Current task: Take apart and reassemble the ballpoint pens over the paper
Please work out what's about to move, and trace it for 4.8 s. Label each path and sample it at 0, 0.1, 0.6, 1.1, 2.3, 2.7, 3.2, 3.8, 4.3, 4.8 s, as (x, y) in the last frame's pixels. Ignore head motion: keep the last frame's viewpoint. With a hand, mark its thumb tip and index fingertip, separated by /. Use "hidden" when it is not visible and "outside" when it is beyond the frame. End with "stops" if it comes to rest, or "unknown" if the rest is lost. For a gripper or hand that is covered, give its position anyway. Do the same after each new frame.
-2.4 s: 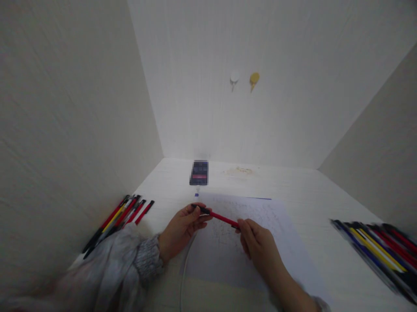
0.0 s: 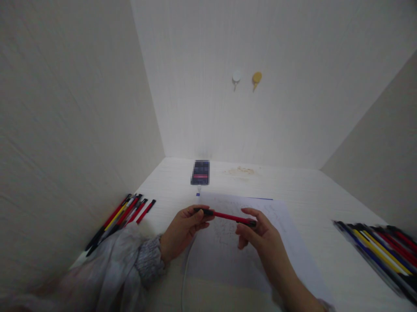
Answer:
red ballpoint pen with black grip: (226, 216) (227, 217) (230, 219) (322, 231) (322, 233) (323, 232) (314, 224) (317, 215) (315, 222) (308, 213)
left hand: (205, 213)/(207, 208) (206, 213)/(208, 209) (213, 229)/(215, 217) (214, 234)/(219, 234) (215, 250)/(221, 239) (215, 249)/(220, 239) (214, 251)/(221, 239) (214, 247)/(221, 239) stops
right hand: (241, 222)/(239, 219) (243, 220)/(241, 219) (253, 214)/(249, 215) (357, 209)/(341, 217) (352, 214)/(342, 210) (356, 212)/(344, 213) (344, 207)/(346, 224) (306, 208)/(295, 205) (287, 209)/(292, 220) (287, 209)/(292, 222)

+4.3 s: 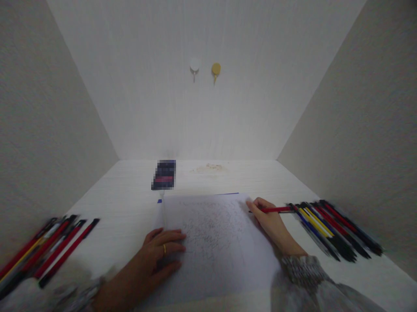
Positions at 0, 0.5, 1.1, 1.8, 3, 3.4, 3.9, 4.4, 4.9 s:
red ballpoint pen with black grip: (272, 210) (266, 201) (268, 203) (290, 207) (283, 208) (275, 204) (314, 203) (334, 216) (334, 215)
left hand: (176, 262)/(185, 249) (177, 260)/(185, 250) (177, 261)/(184, 249) (176, 262)/(184, 248) (178, 262)/(184, 248) (178, 261)/(184, 248) (179, 264)/(185, 249) (181, 271)/(186, 249) (181, 271)/(186, 249)
right hand: (249, 202)/(254, 212) (249, 201)/(254, 212) (252, 200)/(256, 212) (286, 194)/(293, 185) (281, 197)/(286, 184) (276, 198)/(274, 196) (313, 201)/(309, 205) (338, 219)/(343, 222) (335, 217)/(339, 219)

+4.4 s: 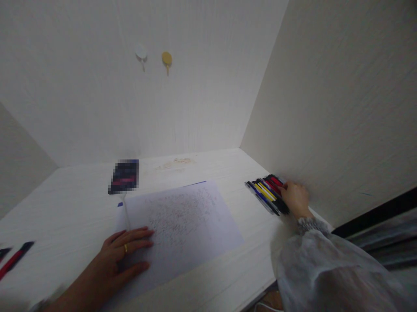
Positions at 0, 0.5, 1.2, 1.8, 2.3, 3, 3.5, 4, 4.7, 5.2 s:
red pen barrel: (16, 258) (16, 258) (16, 258) hidden hidden (103, 259) (125, 242) (155, 224) (153, 233) (158, 222)
black pen grip section: hidden hidden hidden hidden hidden (56, 252) (93, 241) (122, 232) (121, 236) (123, 231)
left hand: (148, 265)/(153, 244) (148, 265)/(153, 244) (145, 263)/(152, 244) (49, 240)/(64, 227) (36, 244)/(44, 241) (127, 262)/(141, 255) (129, 252)/(120, 237) (125, 233)/(131, 231) (124, 230)/(126, 245) (126, 228)/(128, 237)
right hand: (280, 187)/(284, 189) (278, 186)/(281, 187) (205, 200)/(204, 202) (203, 210)/(202, 210) (203, 212)/(201, 211) (177, 227)/(176, 230) (146, 235)/(142, 237) (174, 212)/(172, 228) (173, 235)/(159, 234) (173, 220)/(172, 218)

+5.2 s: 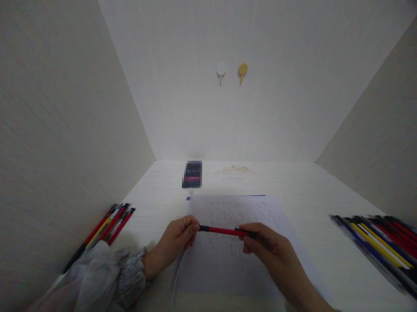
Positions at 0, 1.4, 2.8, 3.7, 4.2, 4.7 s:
red pen barrel: (228, 231) (232, 239) (270, 226) (266, 232) stops
black pen grip section: (201, 228) (205, 232) (203, 223) (205, 248) (213, 241) (213, 241)
thin pen ink refill: hidden hidden (215, 228) (228, 235) (237, 240) (230, 243)
left hand: (197, 224)/(197, 232) (201, 231)/(202, 231) (199, 222)/(199, 218) (203, 235)/(201, 241) (205, 235)/(206, 220) (207, 248)/(220, 235)
right hand: (244, 236)/(239, 231) (243, 229)/(240, 244) (279, 230)/(273, 232) (239, 240)/(236, 243) (252, 245)/(243, 247) (241, 250)/(232, 248)

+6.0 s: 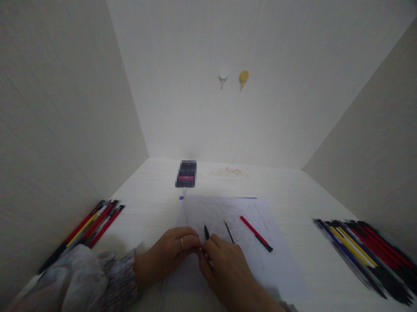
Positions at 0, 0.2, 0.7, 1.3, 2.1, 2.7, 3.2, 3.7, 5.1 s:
red pen barrel: (256, 234) (256, 234) (256, 234) (256, 234) (269, 240) stops
thin pen ink refill: (231, 237) (231, 237) (231, 237) (231, 237) (231, 237) (233, 241) (221, 235) (219, 237) (198, 252)
small metal pen spring: hidden hidden (219, 240) (219, 240) (219, 240) (219, 240) hidden hidden (193, 237)
left hand: (197, 247)/(202, 250) (197, 246)/(201, 237) (196, 244)/(203, 245) (196, 243)/(202, 246) (187, 230)/(188, 232) (192, 237)/(194, 241) (193, 238)/(195, 242) (196, 241)/(200, 239) (195, 229)/(195, 235)
right hand: (204, 254)/(203, 257) (217, 242)/(216, 247) (241, 221)/(241, 224) (257, 223)/(257, 225) (302, 212)/(300, 222) (238, 242)/(236, 240) (223, 239)/(220, 241) (215, 242)/(212, 247) (201, 251)/(201, 271)

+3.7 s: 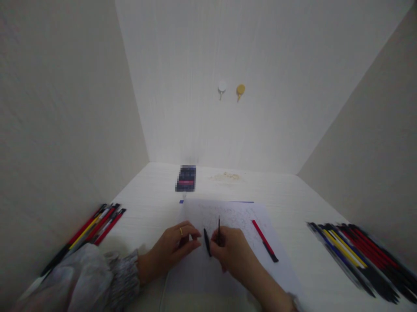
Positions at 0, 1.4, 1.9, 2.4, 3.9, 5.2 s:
black pen grip section: (207, 243) (207, 243) (208, 243) (194, 233) (193, 233) (187, 238)
thin pen ink refill: (219, 234) (201, 246) (225, 222) (214, 231) (200, 229) (196, 242)
small metal pen spring: hidden (194, 237) (225, 208) (210, 218) hidden hidden
left hand: (197, 242)/(201, 239) (196, 230)/(195, 235) (198, 248)/(215, 245) (194, 234)/(198, 233) (196, 238)/(199, 235) (198, 246)/(196, 245)
right hand: (214, 243)/(211, 248) (202, 250)/(201, 269) (221, 225)/(220, 238) (214, 235)/(215, 252) (251, 212)/(245, 214) (209, 237)/(210, 238)

